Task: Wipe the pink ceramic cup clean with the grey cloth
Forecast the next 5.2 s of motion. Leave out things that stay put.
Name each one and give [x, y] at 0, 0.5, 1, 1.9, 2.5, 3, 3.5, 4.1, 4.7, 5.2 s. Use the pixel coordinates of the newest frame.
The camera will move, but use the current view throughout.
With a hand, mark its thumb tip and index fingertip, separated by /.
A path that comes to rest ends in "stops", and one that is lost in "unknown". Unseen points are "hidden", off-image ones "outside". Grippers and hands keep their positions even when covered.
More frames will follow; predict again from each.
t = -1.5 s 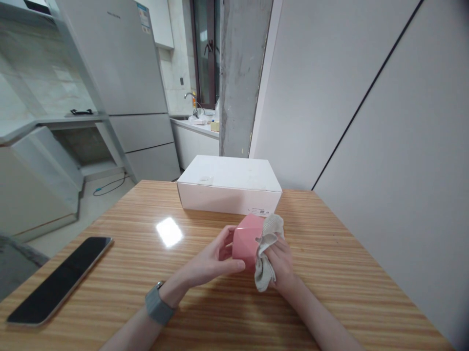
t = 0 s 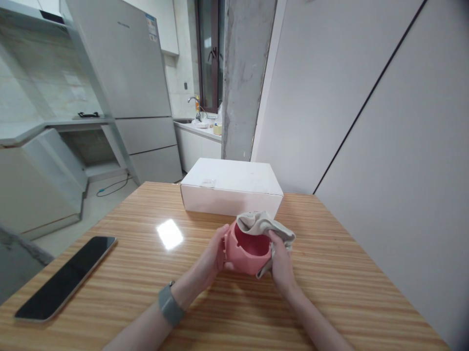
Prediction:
pink ceramic cup: [248, 250] [242, 243] [250, 267] [251, 252] [248, 237] [249, 251] [233, 236] [244, 240] [246, 239] [236, 230]
grey cloth: [268, 232] [260, 229] [259, 230] [264, 225] [274, 225] [266, 219] [259, 231] [267, 216] [271, 223] [263, 231]
left hand: [231, 228]/[246, 233] [235, 231]/[246, 236] [232, 231]/[249, 246] [227, 223]/[245, 246] [230, 226]/[242, 228] [253, 261]/[243, 224] [235, 230]/[227, 220] [255, 257]/[237, 219] [250, 255]/[232, 217] [240, 235]/[219, 212]
right hand: [267, 230]/[261, 225] [261, 230]/[254, 226] [264, 230]/[258, 230] [268, 228]/[263, 225] [274, 233]/[264, 229] [268, 224]/[257, 224] [259, 238]/[256, 231] [267, 224]/[257, 221] [269, 226]/[262, 224] [257, 229]/[249, 224]

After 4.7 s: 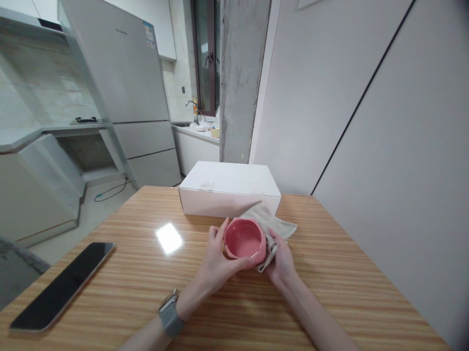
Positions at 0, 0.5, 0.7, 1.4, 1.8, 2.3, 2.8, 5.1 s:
pink ceramic cup: [245, 242] [235, 233] [232, 233] [238, 237] [234, 232] [247, 250] [239, 235] [305, 240]
grey cloth: [269, 225] [261, 234] [257, 232] [259, 240] [253, 245] [257, 219] [242, 268] [359, 330]
left hand: [249, 258]/[230, 219] [239, 238]/[218, 215] [233, 231]/[217, 218] [246, 252]/[225, 218] [240, 251]/[216, 208] [248, 265]/[230, 217] [243, 248]/[224, 216] [322, 251]/[295, 216]
right hand: [267, 228]/[260, 226] [256, 231]/[248, 226] [252, 234]/[245, 231] [252, 233]/[240, 232] [252, 233]/[243, 234] [261, 230]/[253, 230] [242, 239]/[231, 235] [360, 301]/[368, 274]

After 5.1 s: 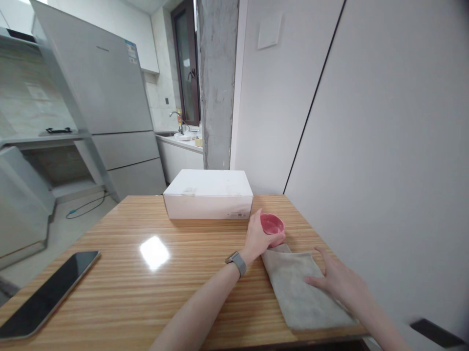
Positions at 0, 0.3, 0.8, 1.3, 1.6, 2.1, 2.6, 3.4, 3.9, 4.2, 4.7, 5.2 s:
pink ceramic cup: [272, 229] [269, 229] [269, 229] [269, 229] [269, 229] [269, 229] [269, 229] [269, 229] [269, 229] [272, 228] [257, 226] [160, 224]
left hand: [282, 235]/[264, 211] [258, 251]/[260, 238] [209, 289]/[214, 293] [208, 294]/[213, 301] [209, 297]/[212, 310] [207, 299]/[211, 312] [209, 300]/[212, 312] [212, 299]/[214, 311] [234, 286]/[236, 290] [284, 246]/[274, 214] [265, 233]/[249, 210] [170, 227]/[150, 216]
right hand: [312, 272]/[319, 251] [302, 273]/[298, 268] [228, 293]/[222, 299] [228, 291]/[223, 302] [228, 298]/[226, 311] [229, 302]/[226, 315] [228, 296]/[225, 311] [228, 295]/[224, 309] [229, 297]/[219, 294] [227, 293]/[219, 278] [228, 291]/[219, 277] [225, 289]/[219, 275]

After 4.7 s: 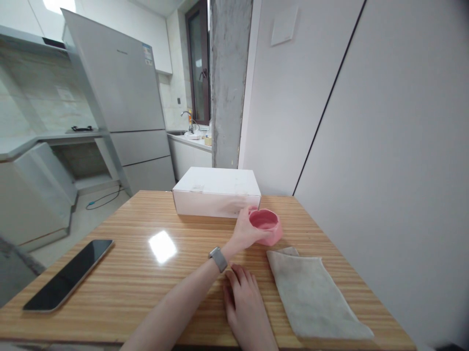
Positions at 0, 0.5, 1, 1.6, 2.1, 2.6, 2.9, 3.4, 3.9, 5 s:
pink ceramic cup: [265, 226] [169, 218] [166, 220] stops
grey cloth: [312, 293] [312, 293] [312, 293] [304, 288] [175, 290] [150, 289] [131, 288] stops
left hand: [272, 234]/[257, 209] [178, 222]/[160, 210] [175, 223]/[154, 208] [223, 269]/[231, 261] [161, 281]/[165, 273] unknown
right hand: [233, 290]/[224, 275] [230, 287]/[224, 273] [241, 288]/[236, 280] [285, 302]/[286, 291] unknown

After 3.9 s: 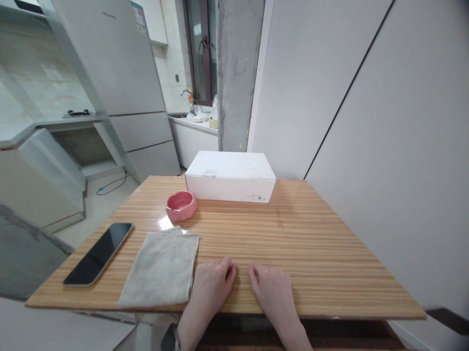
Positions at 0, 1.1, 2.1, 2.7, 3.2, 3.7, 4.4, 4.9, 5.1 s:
pink ceramic cup: [182, 206] [182, 206] [191, 204] [236, 209] [234, 209] stops
grey cloth: [162, 268] [162, 268] [162, 268] [162, 268] [162, 268] [150, 285] [266, 277] [268, 201] [241, 199]
left hand: [231, 265]/[229, 275] [230, 265]/[228, 275] [198, 209]/[186, 193] [242, 220]/[232, 196] [230, 246]/[221, 205] [127, 326]/[140, 298] [260, 315]/[266, 274] [242, 223]/[232, 197] [240, 223]/[228, 200]
right hand: [254, 267]/[254, 280] [253, 267]/[255, 280] [253, 268]/[254, 282] [254, 268]/[254, 283] [253, 270]/[253, 283] [249, 272]/[252, 289] [273, 270]/[261, 267] [264, 205]/[261, 199] [244, 209]/[239, 205]

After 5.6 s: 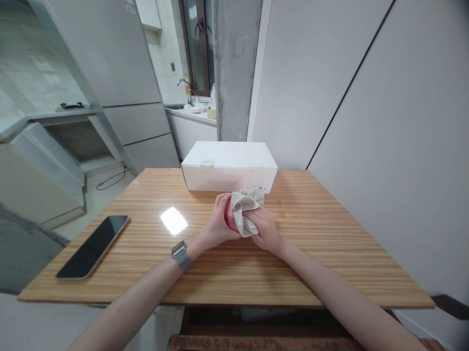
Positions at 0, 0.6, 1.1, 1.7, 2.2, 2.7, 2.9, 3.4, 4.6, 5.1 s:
pink ceramic cup: [232, 214] [227, 230] [235, 207] [237, 209] [227, 223] [235, 212] [227, 223] [238, 210] [231, 223] [242, 211]
grey cloth: [247, 210] [239, 225] [249, 204] [252, 204] [240, 221] [249, 211] [239, 224] [252, 209] [246, 226] [256, 214]
left hand: [247, 233]/[239, 196] [232, 202]/[240, 213] [231, 201]/[240, 203] [233, 206]/[244, 205] [226, 198]/[238, 205] [229, 198]/[241, 203] [229, 200]/[235, 200] [231, 203]/[240, 200] [230, 202]/[239, 209] [232, 205]/[245, 207]
right hand: [246, 227]/[236, 218] [242, 240]/[231, 236] [246, 221]/[238, 219] [250, 222]/[243, 221] [239, 236]/[232, 232] [245, 227]/[239, 223] [237, 238]/[231, 232] [247, 225]/[242, 223] [245, 239]/[239, 240] [251, 230]/[246, 229]

